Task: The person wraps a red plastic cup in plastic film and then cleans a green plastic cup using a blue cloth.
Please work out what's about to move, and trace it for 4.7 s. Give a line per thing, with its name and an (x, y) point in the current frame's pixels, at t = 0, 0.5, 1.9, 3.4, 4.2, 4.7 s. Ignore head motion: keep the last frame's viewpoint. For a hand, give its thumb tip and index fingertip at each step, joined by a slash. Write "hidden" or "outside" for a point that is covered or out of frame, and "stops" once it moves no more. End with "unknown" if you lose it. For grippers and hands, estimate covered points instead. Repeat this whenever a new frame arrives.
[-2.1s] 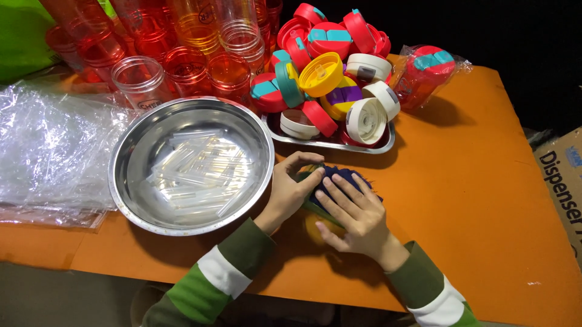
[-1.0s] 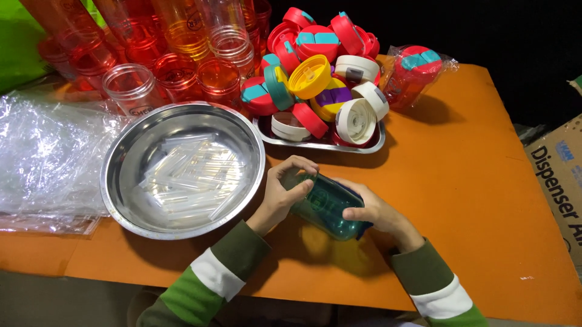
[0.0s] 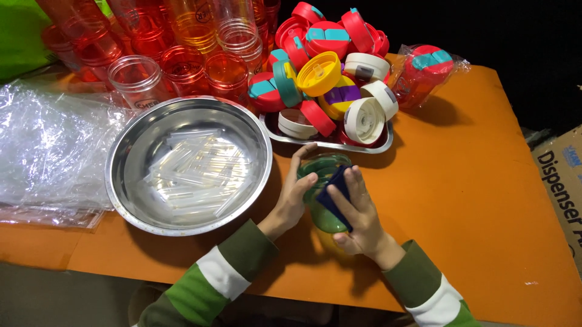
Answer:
translucent green plastic cup: (326, 193) (324, 197) (319, 188) (332, 191) (335, 194) (316, 174)
dark blue cloth: (336, 197) (345, 199) (345, 193) (361, 181) (364, 184) (346, 217)
left hand: (313, 175)/(314, 142) (318, 185)/(315, 149) (300, 172)/(308, 145) (321, 183)/(329, 147) (339, 206)/(336, 152) (321, 173)/(310, 140)
right hand: (334, 239)/(329, 188) (325, 260)/(349, 184) (309, 220)/(345, 162) (355, 219)/(364, 165) (357, 217)/(358, 166) (324, 217)/(324, 174)

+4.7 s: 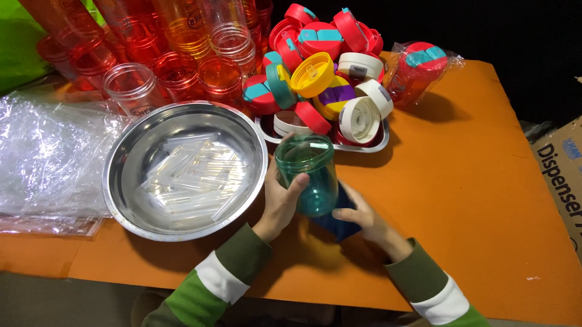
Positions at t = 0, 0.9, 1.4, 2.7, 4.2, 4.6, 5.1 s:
translucent green plastic cup: (308, 174) (328, 179) (334, 184) (355, 189) (345, 187) (343, 186) (340, 184)
dark blue cloth: (341, 216) (353, 198) (323, 199) (380, 195) (362, 194) (357, 193) (353, 194)
left hand: (312, 174)/(302, 140) (335, 202)/(326, 149) (335, 208)/(329, 162) (343, 218)/(353, 183) (353, 219)/(345, 180) (338, 211)/(339, 174) (341, 204)/(326, 159)
right hand: (319, 217)/(318, 174) (340, 217)/(351, 154) (332, 212)/(322, 186) (379, 159)/(366, 146) (359, 168)/(356, 156) (353, 170)/(353, 156) (346, 176)/(348, 161)

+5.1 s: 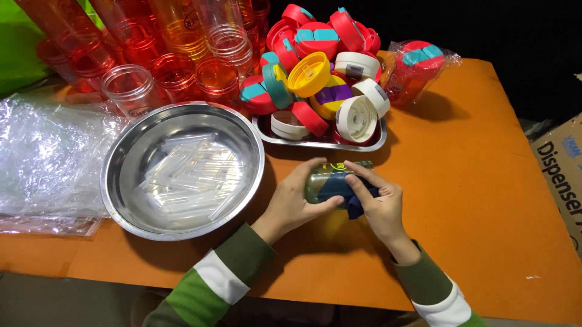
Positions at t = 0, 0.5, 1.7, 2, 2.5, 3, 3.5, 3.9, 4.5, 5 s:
translucent green plastic cup: (338, 183) (348, 186) (342, 188) (346, 185) (345, 186) (337, 178) (326, 182) (320, 163) (311, 157) (323, 168)
dark blue cloth: (352, 193) (368, 195) (353, 198) (360, 194) (362, 197) (399, 166) (347, 164) (323, 180) (347, 180) (403, 153)
left hand: (340, 203)/(325, 159) (349, 226)/(349, 192) (337, 198)/(344, 179) (347, 212)/(354, 181) (337, 199)/(347, 191) (331, 195)/(329, 171) (330, 187)/(322, 158) (305, 167)/(305, 156) (328, 182)/(284, 131) (335, 193)/(309, 143)
right hand: (345, 175)/(346, 160) (366, 162)/(364, 145) (347, 175)/(344, 159) (361, 166)/(359, 153) (362, 166)/(358, 151) (417, 145)/(413, 132) (344, 192)/(320, 178) (333, 210)/(315, 191) (367, 182)/(350, 161) (413, 150)/(413, 143)

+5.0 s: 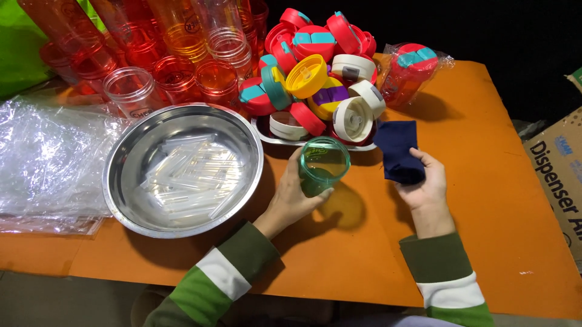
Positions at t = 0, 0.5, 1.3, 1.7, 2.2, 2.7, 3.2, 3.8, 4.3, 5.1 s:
translucent green plastic cup: (321, 167) (321, 166) (321, 166) (321, 166) (321, 166) (301, 157) (295, 154) stops
dark blue cloth: (399, 152) (397, 148) (396, 149) (398, 149) (409, 145) (414, 145) (414, 143) (360, 152) (359, 163) (375, 173)
teal lid with yellow flip tabs: (275, 87) (276, 82) (273, 79) (295, 68) (380, 210) (354, 188) (358, 183) (348, 148) (350, 154) (363, 168)
left hand: (333, 191)/(307, 143) (294, 85)/(255, 57) (270, 69)/(260, 55) (278, 68)/(267, 42) (364, 200)/(365, 182) (341, 186)/(335, 172) (343, 188)/(335, 168) (340, 162)/(329, 132) (345, 171)/(336, 142) (360, 185)/(354, 153)
right hand: (409, 149)/(409, 143) (400, 141)/(405, 146) (402, 148)/(402, 143) (404, 147)/(404, 144) (411, 139)/(417, 142) (417, 141)/(422, 143) (418, 143)/(422, 140) (358, 178)/(344, 148) (354, 194)/(355, 161) (380, 171)/(387, 141)

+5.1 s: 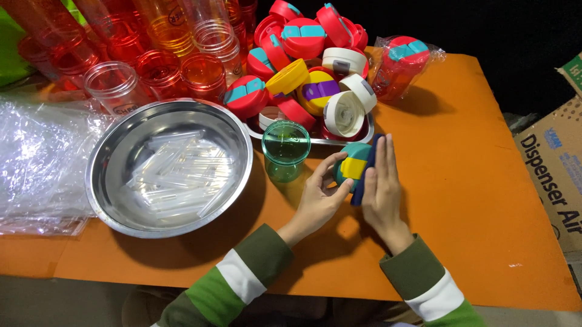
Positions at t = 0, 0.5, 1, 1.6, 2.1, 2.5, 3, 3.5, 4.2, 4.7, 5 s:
dark blue cloth: (366, 171) (358, 187) (347, 182) (345, 184) (346, 184) (349, 176) (349, 181) (350, 186) (350, 177) (336, 186) (356, 179)
teal lid with yellow flip tabs: (355, 166) (351, 161) (353, 158) (336, 168) (337, 167) (337, 178) (338, 178) (341, 181) (342, 189) (354, 178) (345, 187)
left hand: (352, 183)/(345, 151) (345, 178)/(336, 145) (342, 174)/(334, 142) (330, 184)/(325, 154) (332, 184)/(327, 153) (338, 192)/(335, 160) (339, 191)/(336, 160) (341, 196)/(339, 165) (339, 206)/(340, 183) (339, 212)/(337, 183) (340, 205)/(340, 181)
right hand: (372, 169)/(379, 138) (360, 184)/(364, 154) (347, 192)/(348, 164) (344, 190)/(340, 160) (345, 193)/(344, 159) (343, 194)/(339, 164) (342, 196)/(341, 163) (352, 183)/(353, 151) (338, 201)/(331, 178) (316, 217)/(311, 194) (362, 192)/(350, 162)

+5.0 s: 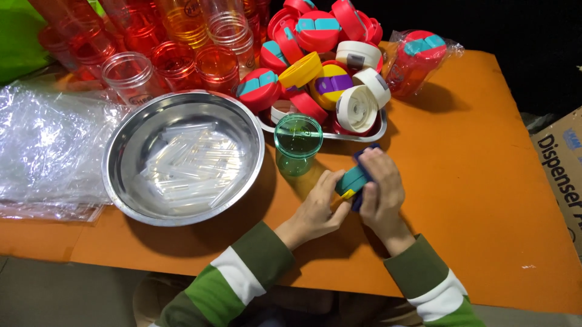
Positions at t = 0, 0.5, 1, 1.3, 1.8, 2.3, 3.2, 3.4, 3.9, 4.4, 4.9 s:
dark blue cloth: (366, 173) (363, 169) (378, 172) (375, 182) (392, 181) (378, 179) (375, 177) (358, 169) (381, 183) (359, 186) (374, 177)
teal lid with yellow flip tabs: (355, 181) (350, 180) (358, 176) (360, 186) (368, 190) (358, 180) (354, 177) (350, 182) (369, 199) (345, 193) (356, 196)
left hand: (349, 198)/(349, 175) (351, 198)/(353, 165) (348, 191)/(347, 155) (348, 188)/(352, 153) (345, 185)/(357, 169) (338, 175)/(350, 167) (335, 172)/(344, 164) (337, 176)/(344, 171) (359, 200)/(349, 195) (360, 196)/(347, 179) (359, 207)/(351, 171)
right hand: (371, 185)/(361, 155) (360, 194)/(360, 163) (385, 181)/(386, 150) (380, 209)/(374, 179) (412, 189)/(380, 160) (388, 191)/(381, 156) (382, 179)/(377, 153) (340, 198)/(335, 175) (397, 187)/(377, 177) (369, 198)/(357, 173) (394, 189)/(361, 162)

